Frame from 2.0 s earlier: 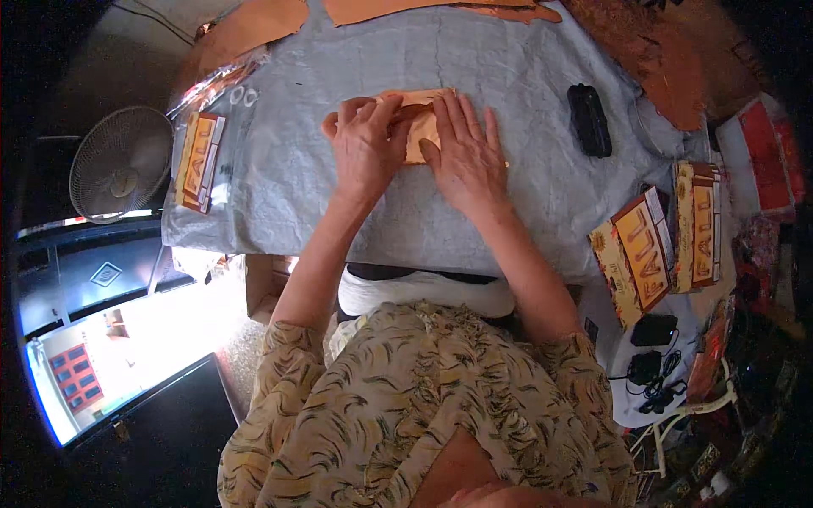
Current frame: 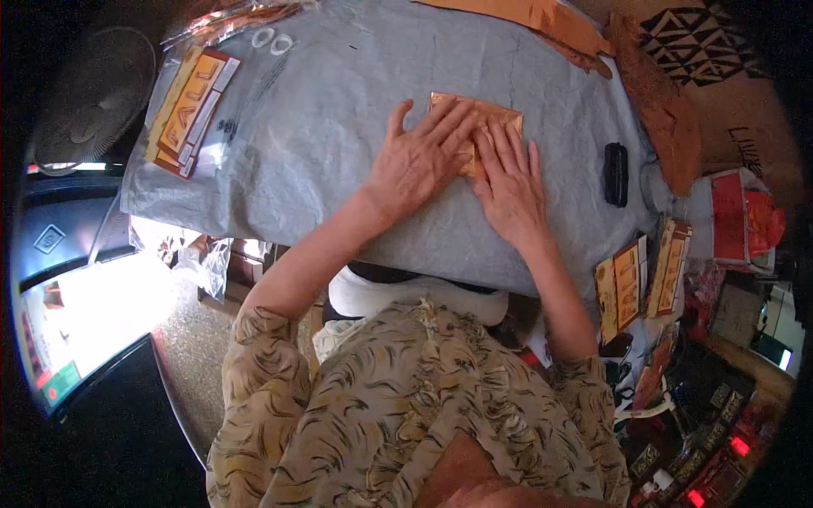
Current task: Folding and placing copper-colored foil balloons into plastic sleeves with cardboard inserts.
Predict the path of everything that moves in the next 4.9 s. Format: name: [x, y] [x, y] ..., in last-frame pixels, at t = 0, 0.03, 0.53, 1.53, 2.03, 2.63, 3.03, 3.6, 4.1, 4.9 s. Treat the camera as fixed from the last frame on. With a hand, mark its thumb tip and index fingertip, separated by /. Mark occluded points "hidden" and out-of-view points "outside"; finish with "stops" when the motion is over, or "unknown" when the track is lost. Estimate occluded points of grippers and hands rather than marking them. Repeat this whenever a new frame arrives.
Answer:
folded copper foil balloon: [475, 135] [473, 134] [471, 134] [473, 134] [471, 129] [491, 192] [502, 218] [534, 262] [625, 344] [651, 383]
left hand: [457, 152]/[466, 114] [457, 152]/[466, 114] [456, 153]/[463, 113] [451, 154]/[460, 110] [441, 158]/[463, 145] [476, 201]/[479, 168] [490, 215]/[492, 208] [524, 261]/[526, 254] [613, 259]/[614, 247] [637, 264]/[640, 259]
right hand: [477, 174]/[480, 128] [478, 175]/[480, 129] [475, 169]/[481, 123] [466, 187]/[473, 151] [462, 167]/[469, 147] [520, 202]/[507, 190] [565, 201]/[554, 196] [558, 290]/[550, 286] [637, 347]/[637, 324] [634, 339]/[631, 349]

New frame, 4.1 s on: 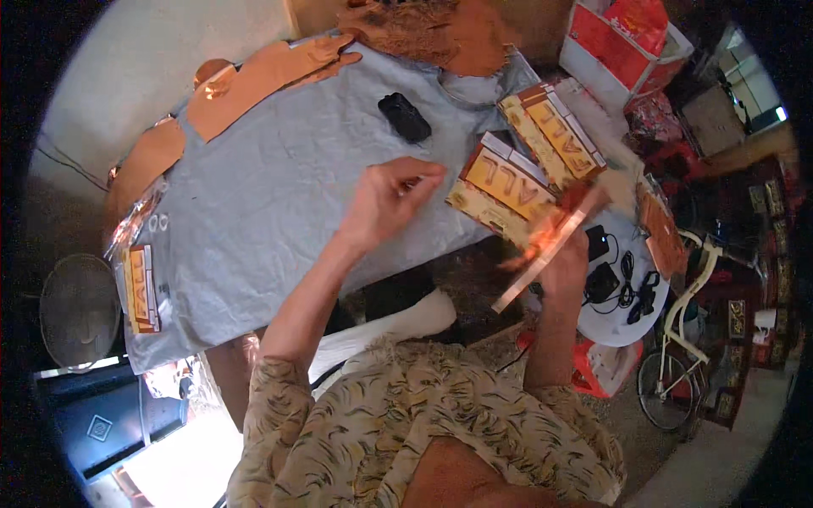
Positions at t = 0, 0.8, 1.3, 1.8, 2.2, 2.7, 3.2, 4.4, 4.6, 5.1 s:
folded copper foil balloon: [553, 244] [655, 257] [637, 233] [613, 268] [536, 234] [338, 196] [313, 195] [310, 199] [314, 200] [333, 188]
cardboard insert with FALL print: [554, 136] [554, 136] [554, 136] [562, 135] [423, 111] [300, 231] [279, 231] stops
left hand: [437, 183]/[438, 173] [547, 166]/[549, 159] [556, 168]/[555, 168] [540, 144]/[547, 133] [362, 105]/[355, 99] [266, 249]/[256, 241] [272, 265]/[255, 242] [171, 217]/[173, 213] [174, 212]/[173, 209] [155, 212]/[151, 213]
right hand: [570, 236]/[550, 215] [601, 232]/[607, 243] [627, 225]/[616, 229] [608, 270]/[602, 237] [554, 241]/[532, 215] [373, 204]/[360, 202] [341, 199]/[330, 200] [333, 198]/[329, 201] [336, 197]/[331, 200] [355, 192]/[343, 190]

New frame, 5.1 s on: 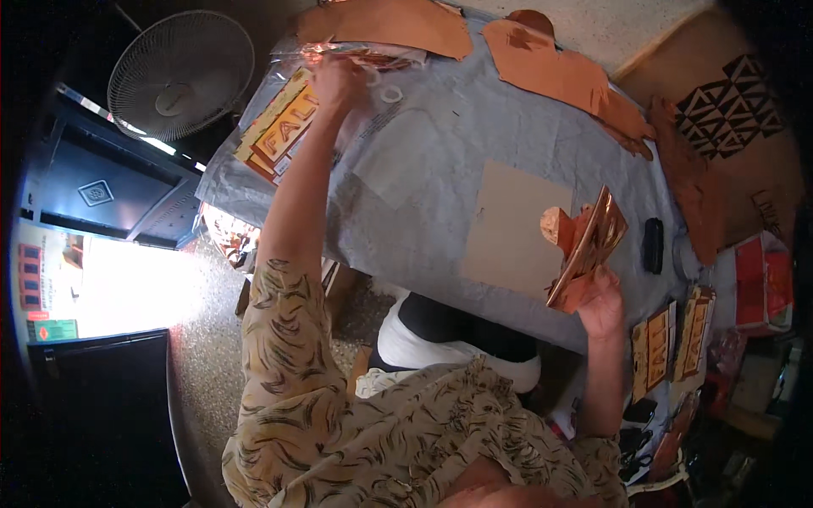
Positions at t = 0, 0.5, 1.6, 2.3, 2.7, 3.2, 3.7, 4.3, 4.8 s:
folded copper foil balloon: [588, 249] [607, 263] [577, 281] [528, 279] [522, 232] [520, 234] stops
small white ribbon coil: [370, 76] [518, 220] [513, 240] hidden hidden hidden hidden hidden hidden
left hand: [373, 72]/[365, 68] [513, 213]/[505, 205] [552, 266]/[562, 261] [516, 282]/[520, 278] [513, 225]/[508, 231] [516, 227]/[511, 230] [484, 200]/[484, 194] [510, 268]/[537, 218] [495, 272]/[526, 208]
right hand: [604, 272]/[592, 258] [615, 292]/[604, 267] [592, 294]/[579, 271] [557, 296]/[550, 290] [567, 251]/[566, 242] [538, 262]/[547, 222] [538, 262]/[546, 223] [531, 271]/[549, 223] [530, 281]/[548, 224]

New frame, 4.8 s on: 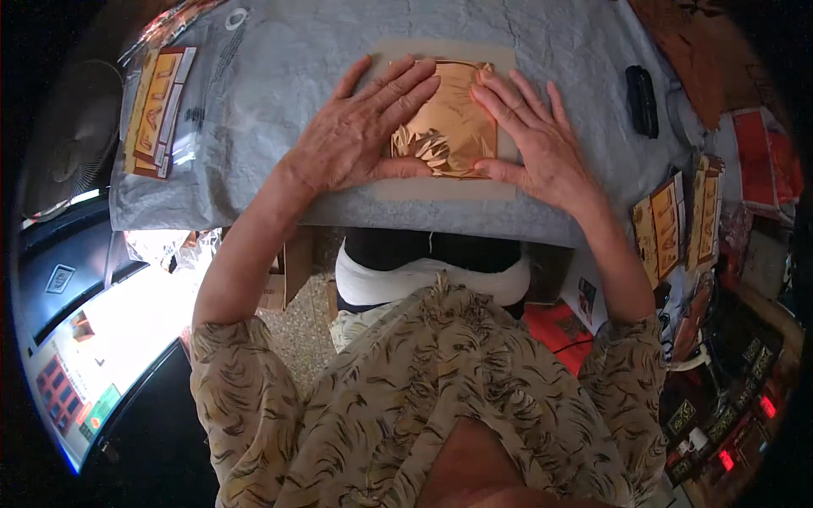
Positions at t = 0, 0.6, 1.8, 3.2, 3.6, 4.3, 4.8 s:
thin translucent straw: hidden hidden hidden [527, 170] [480, 190] [474, 185] [472, 183]
left hand: [424, 172]/[437, 77] [451, 171]/[457, 55] [465, 169]/[487, 77] [483, 164]/[503, 73] [480, 163]/[499, 74] stops
right hand: [478, 169]/[479, 89] [479, 171]/[476, 89] [675, 113]/[683, 122] [540, 192]/[541, 174] [493, 215]/[496, 202] [477, 210]/[481, 200] [472, 205]/[477, 197]

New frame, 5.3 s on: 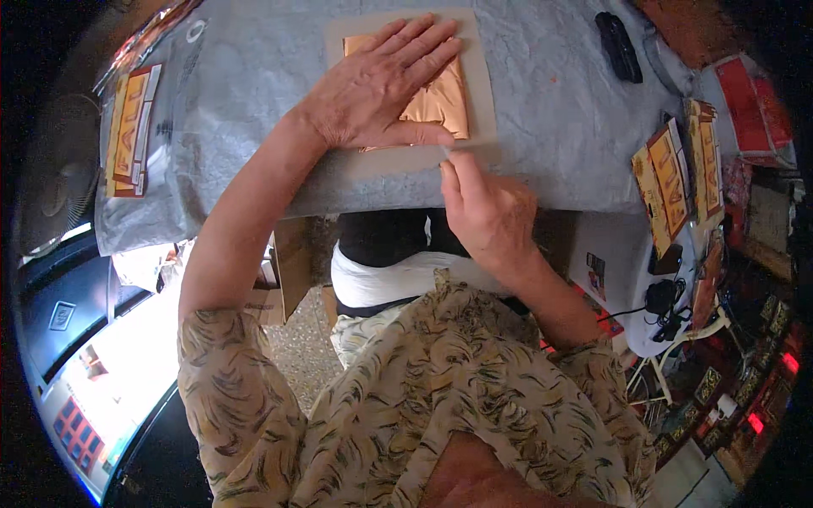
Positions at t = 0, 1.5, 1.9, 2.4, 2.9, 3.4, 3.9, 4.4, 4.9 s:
folded copper foil balloon: [409, 89] [408, 92] [407, 87] [410, 86] [412, 83] [413, 83] [410, 83] [415, 85] [428, 80]
left hand: [449, 137]/[458, 38] [448, 141]/[458, 30] [443, 145]/[444, 26] [370, 166]/[351, 36] [447, 142]/[442, 29] [451, 142]/[439, 32] [459, 139]/[439, 33] [464, 139]/[445, 31] [465, 132]/[442, 24]
right hand: [443, 171]/[450, 161] [447, 120]/[452, 60] [460, 139]/[449, 37] [467, 144]/[447, 36] [462, 143]/[447, 36] [545, 129]/[562, 100] [516, 39]/[525, 35] [500, 55]/[506, 58] [478, 76]/[477, 81]

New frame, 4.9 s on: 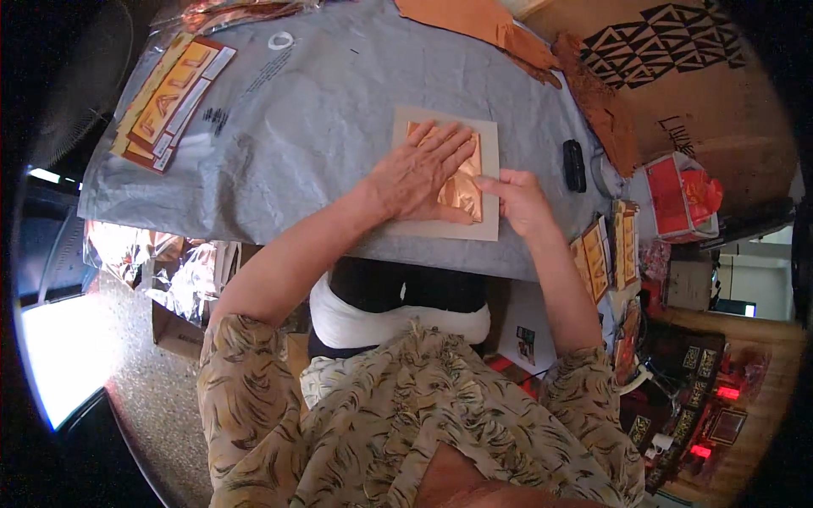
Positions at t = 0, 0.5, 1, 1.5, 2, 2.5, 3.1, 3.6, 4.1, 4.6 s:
folded copper foil balloon: [445, 173] [501, 161] [495, 210] [475, 234] [458, 235] [504, 203] [507, 204] [509, 205] [492, 209] [478, 208]
cardboard insert with FALL print: [445, 173] [476, 178] [497, 214] [481, 232] [464, 236] [505, 209] [512, 207] [514, 208] [499, 209] [485, 207]
clear plastic sleeve: [264, 112] [264, 112] [264, 112] [264, 112] [264, 112] [264, 112] [268, 121] [365, 128] [369, 129] [372, 127]
left hand: [468, 218]/[473, 136] [464, 145]/[445, 148] [473, 199]/[455, 215] [440, 86]/[438, 81] [483, 179]/[483, 170] [403, 236]/[411, 222] [314, 125]/[301, 104] [403, 171]/[395, 160] [393, 164]/[376, 148] [393, 160]/[374, 152]
right hand: [478, 178]/[473, 180] [515, 192]/[497, 181] [524, 222]/[513, 213] [508, 246]/[498, 238] [494, 245]/[484, 239] [530, 224]/[524, 215] [535, 220]/[527, 212] [537, 220]/[526, 213] [523, 220]/[512, 215] [511, 218]/[501, 214]

